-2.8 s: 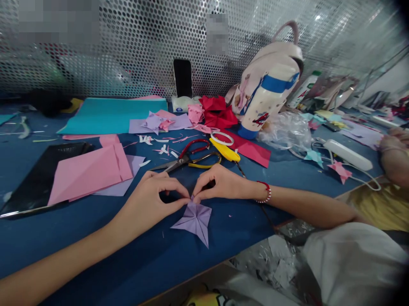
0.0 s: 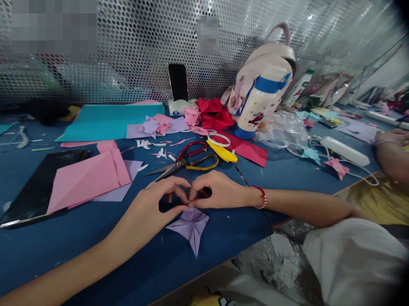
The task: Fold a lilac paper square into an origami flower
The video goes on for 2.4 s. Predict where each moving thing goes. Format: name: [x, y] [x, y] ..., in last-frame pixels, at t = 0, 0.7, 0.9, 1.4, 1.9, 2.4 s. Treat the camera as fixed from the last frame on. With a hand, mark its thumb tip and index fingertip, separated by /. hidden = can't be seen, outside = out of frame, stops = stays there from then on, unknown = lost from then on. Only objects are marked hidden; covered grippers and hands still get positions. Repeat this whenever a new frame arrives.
left hand: [183, 201]/[188, 189] [184, 195]/[187, 192] [187, 211]/[189, 214] [192, 242]/[192, 225] [193, 259]/[194, 227] [186, 258]/[195, 228]

